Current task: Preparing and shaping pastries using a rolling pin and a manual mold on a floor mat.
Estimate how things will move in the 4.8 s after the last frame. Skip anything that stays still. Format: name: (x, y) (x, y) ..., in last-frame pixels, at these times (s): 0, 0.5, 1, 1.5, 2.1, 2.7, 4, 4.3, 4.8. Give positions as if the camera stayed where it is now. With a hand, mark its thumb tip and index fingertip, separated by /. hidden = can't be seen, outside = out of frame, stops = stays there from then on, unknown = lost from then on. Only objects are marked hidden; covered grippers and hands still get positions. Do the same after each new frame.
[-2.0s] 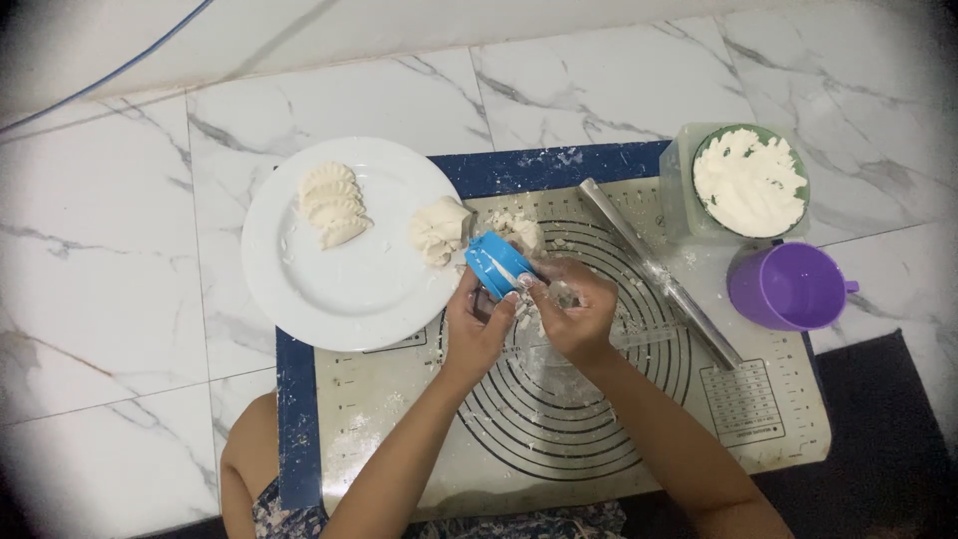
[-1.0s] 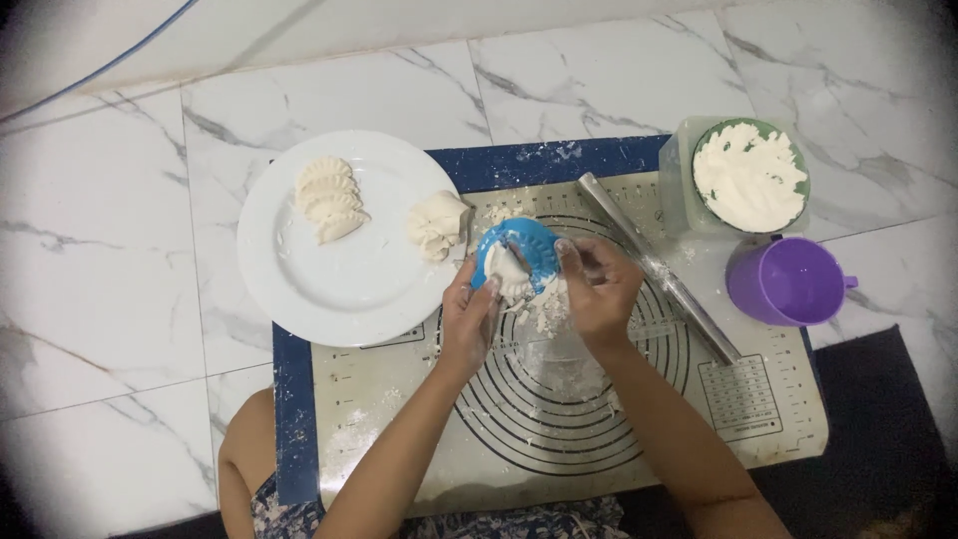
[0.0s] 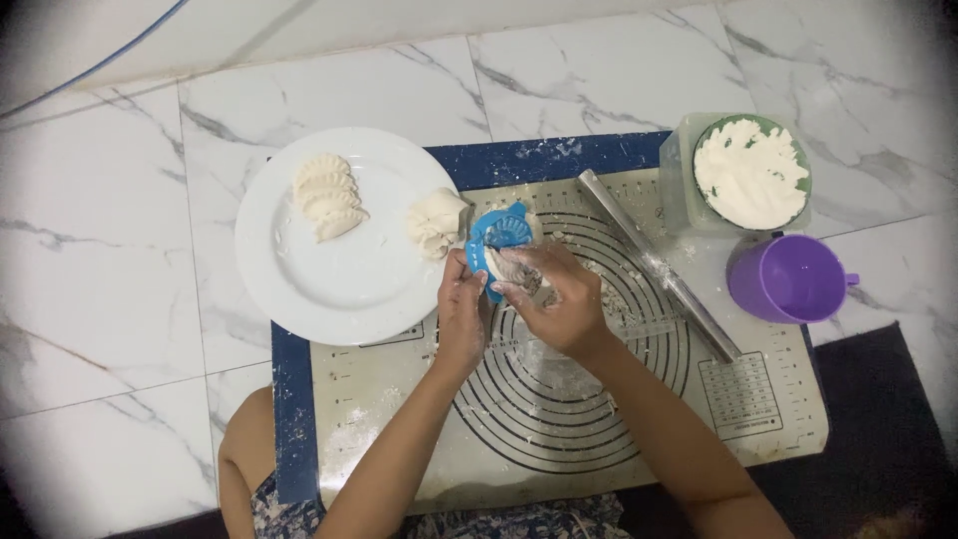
blue dumpling mold: (498, 244) (501, 243) (495, 245) (495, 245) (488, 245) (481, 243) (457, 271) stops
molded dough dumpling: (506, 266) (504, 260) (508, 253) (516, 243) (536, 235) (546, 232) (549, 240) (549, 258) (549, 258)
clear plastic utensil: (624, 329) (624, 329) (624, 329) (624, 329) (624, 329) (624, 329) hidden (595, 342) (540, 321)
left hand: (485, 266)/(484, 270) (490, 266)/(489, 273) (483, 263)/(484, 268) (485, 262)/(484, 266) (470, 261)/(468, 263) (463, 258)/(462, 262) (413, 265)/(440, 237) (413, 264)/(440, 223) (422, 275)/(448, 245)
right hand: (499, 280)/(510, 253) (510, 272)/(510, 249) (523, 270)/(518, 238) (521, 261)/(530, 232) (540, 242)/(540, 221) (535, 253)/(542, 219) (550, 270)/(556, 238) (563, 357)/(566, 323) (556, 306)/(533, 288)

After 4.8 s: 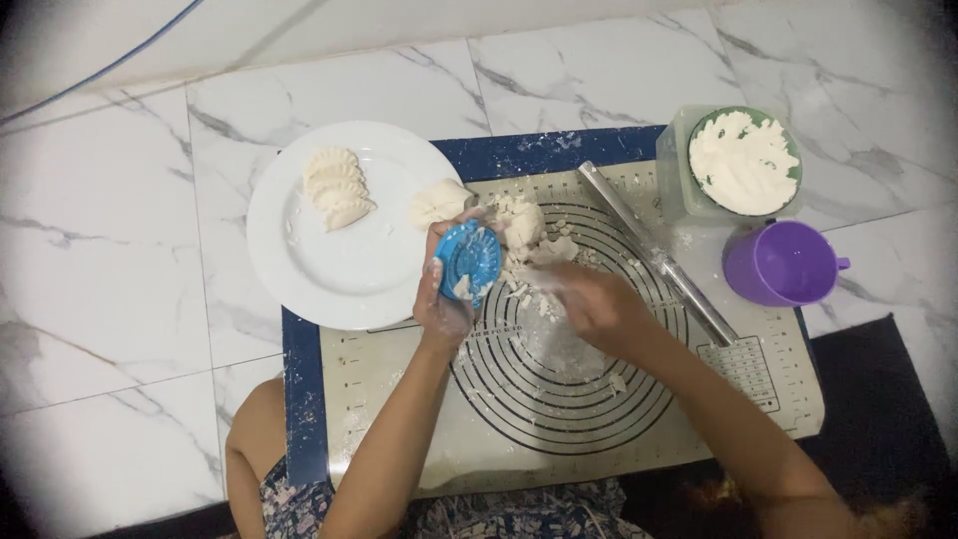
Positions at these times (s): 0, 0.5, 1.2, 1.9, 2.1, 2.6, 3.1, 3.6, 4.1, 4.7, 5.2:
clear plastic utensil: (551, 284) (507, 273) (506, 264) (550, 258) (554, 255) (537, 261) (496, 268) (492, 274) (499, 260) (550, 244) (554, 245)
left hand: (432, 258)/(456, 231) (450, 251)/(469, 233) (464, 256)/(471, 237) (479, 261)/(490, 251) (475, 259)/(476, 232) (470, 257)/(479, 236) (457, 243)/(465, 227) (469, 241)/(482, 232) (463, 247)/(473, 229) (468, 250)/(476, 232) (472, 262)/(474, 240)
right hand: (561, 291)/(538, 275) (499, 278)/(492, 269) (504, 277)/(498, 273) (511, 278)/(496, 285) (514, 271)/(510, 283) (502, 289)/(508, 296) (502, 280)/(501, 287) (499, 284)/(489, 292) (497, 279)/(490, 282) (502, 279)/(510, 282) (505, 278)/(513, 281)

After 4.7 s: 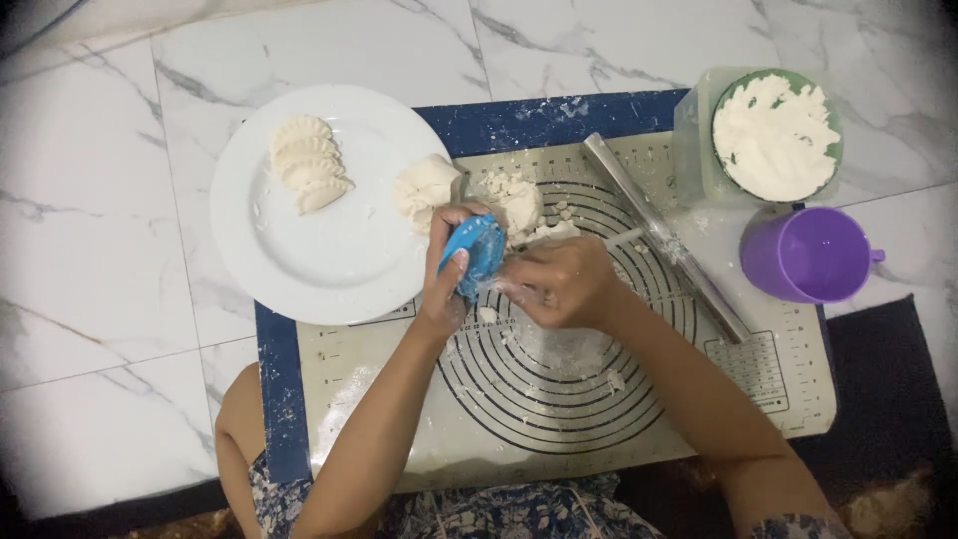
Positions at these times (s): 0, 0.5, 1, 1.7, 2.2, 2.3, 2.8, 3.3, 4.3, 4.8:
blue dumpling mold: (473, 253) (473, 259) (463, 254) (471, 261) (471, 260) (469, 259) (465, 257) (461, 257) (455, 260) (461, 266)
clear plastic utensil: (561, 259) (567, 260) (570, 251) (572, 258) (567, 264) (567, 262) (567, 263) (565, 273) (554, 256) (535, 275)
left hand: (465, 249)/(476, 224) (470, 263)/(473, 234) (456, 258)/(475, 204) (476, 252)/(500, 214) (470, 242)/(496, 208) (463, 231)/(492, 208) (460, 244)/(483, 205) (448, 246)/(477, 198) (475, 275)/(474, 218) (477, 290)/(490, 229)
right hand: (503, 277)/(513, 280) (508, 275)/(516, 278) (519, 254)/(527, 265) (516, 271)/(509, 276) (510, 279)/(504, 280) (509, 277)/(503, 278) (503, 277)/(503, 281) (502, 283)/(500, 284) (500, 284)/(510, 269) (480, 308)/(487, 278)

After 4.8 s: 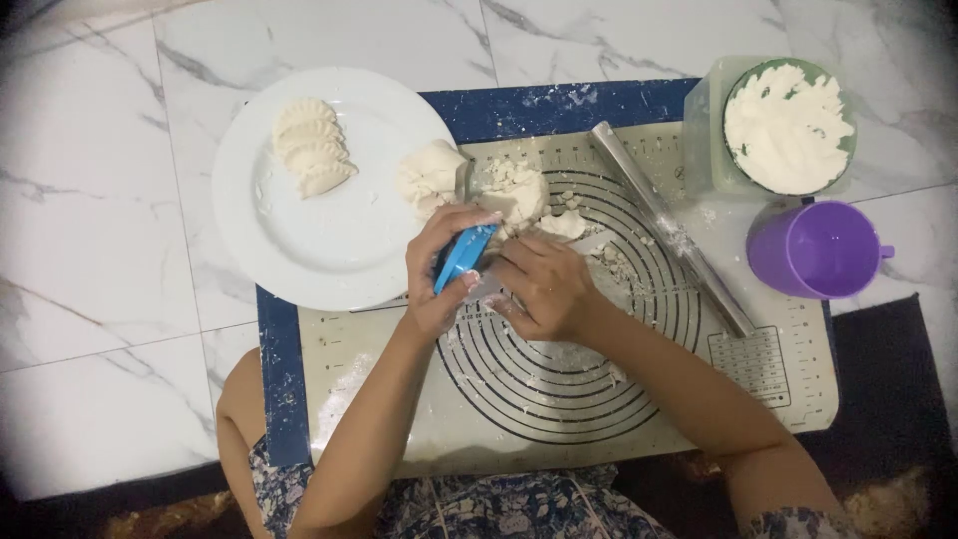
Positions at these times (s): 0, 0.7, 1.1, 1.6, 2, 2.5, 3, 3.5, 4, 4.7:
blue dumpling mold: (464, 256) (469, 255) (463, 248) (448, 242) (459, 253) (474, 255) (472, 257) (475, 261) (473, 265) (486, 271)
clear plastic utensil: (539, 266) (553, 273) (564, 266) (583, 261) (560, 256) (523, 234) (520, 231) (513, 238) (519, 249) (520, 254)
left hand: (480, 280)/(494, 219) (493, 265)/(496, 214) (479, 240)/(477, 199) (461, 234)/(459, 185) (445, 244)/(463, 189) (466, 252)/(484, 196) (470, 248)/(482, 205) (483, 256)/(489, 212) (473, 269)/(487, 208) (490, 265)/(501, 220)
right hand: (482, 299)/(490, 270) (492, 286)/(507, 258) (492, 266)/(514, 239) (506, 255)/(528, 226) (517, 249)/(508, 228) (531, 244)/(527, 223) (531, 246)/(521, 229) (531, 247)/(522, 228) (528, 257)/(528, 253) (535, 250)/(530, 242)

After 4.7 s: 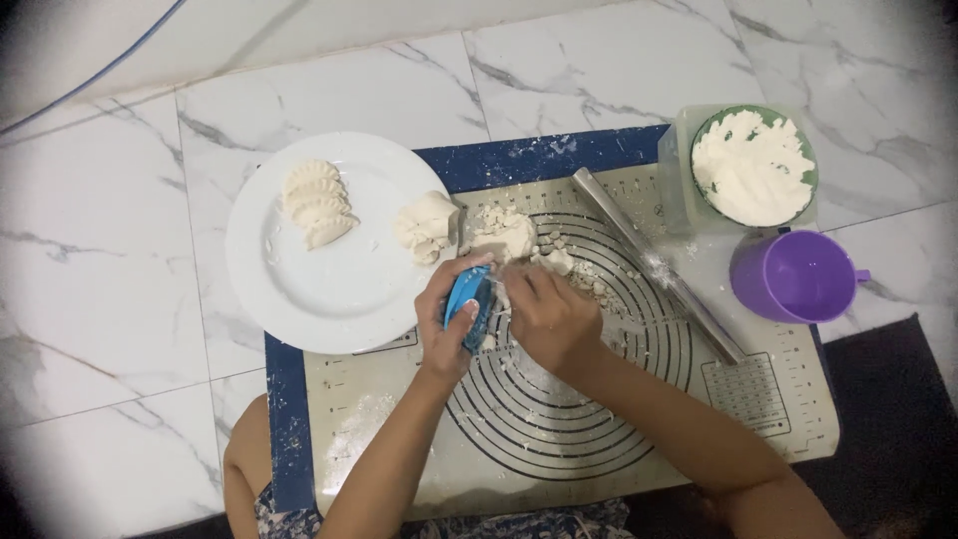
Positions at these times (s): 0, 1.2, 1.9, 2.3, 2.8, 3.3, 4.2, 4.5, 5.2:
blue dumpling mold: (470, 305) (490, 313) (483, 309) (474, 309) (477, 309) (471, 306) (470, 305) (471, 306) (464, 300)
clear plastic utensil: (504, 287) (545, 295) (536, 289) (545, 295) (554, 292) (555, 288) (560, 297) (554, 298) (500, 296)
left hand: (473, 299)/(483, 258) (475, 282)/(502, 257) (458, 276)/(496, 256) (462, 282)/(492, 254) (478, 290)/(499, 254) (462, 294)/(487, 255) (452, 293)/(482, 252) (461, 297)/(485, 252) (464, 294)/(480, 249)
right hand: (519, 284)/(514, 276) (526, 291)/(520, 287) (523, 279)/(520, 284) (521, 280)/(521, 289) (514, 285)/(522, 290) (514, 282)/(526, 279) (497, 306)/(517, 294) (512, 295)/(507, 281) (505, 296)/(503, 295)

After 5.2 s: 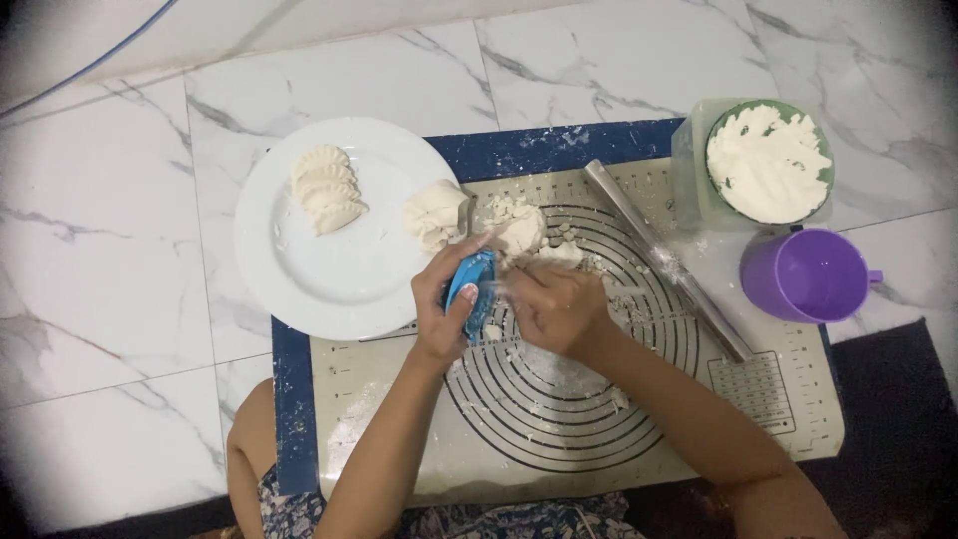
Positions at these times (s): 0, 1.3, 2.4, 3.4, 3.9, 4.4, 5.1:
blue dumpling mold: (473, 290) (467, 288) (471, 285) (378, 248) (369, 259) stops
clear plastic utensil: (509, 287) (510, 295) (508, 297) (327, 239) hidden hidden hidden
small lump of scrap dough: (521, 229) (521, 229) (521, 229) (521, 229) (509, 237) (526, 238) (571, 219)
left hand: (474, 285)/(490, 240) (456, 299)/(475, 246) (465, 292)/(484, 237) (343, 247)/(306, 218) (428, 240)/(420, 225) (470, 252)/(460, 238) (470, 249)/(464, 231)
right hand: (514, 287)/(512, 287) (502, 301)/(496, 296) (503, 290)/(511, 301) (533, 237)/(536, 201) (509, 259)/(515, 213) (520, 258)/(535, 217) (566, 226)/(569, 207)

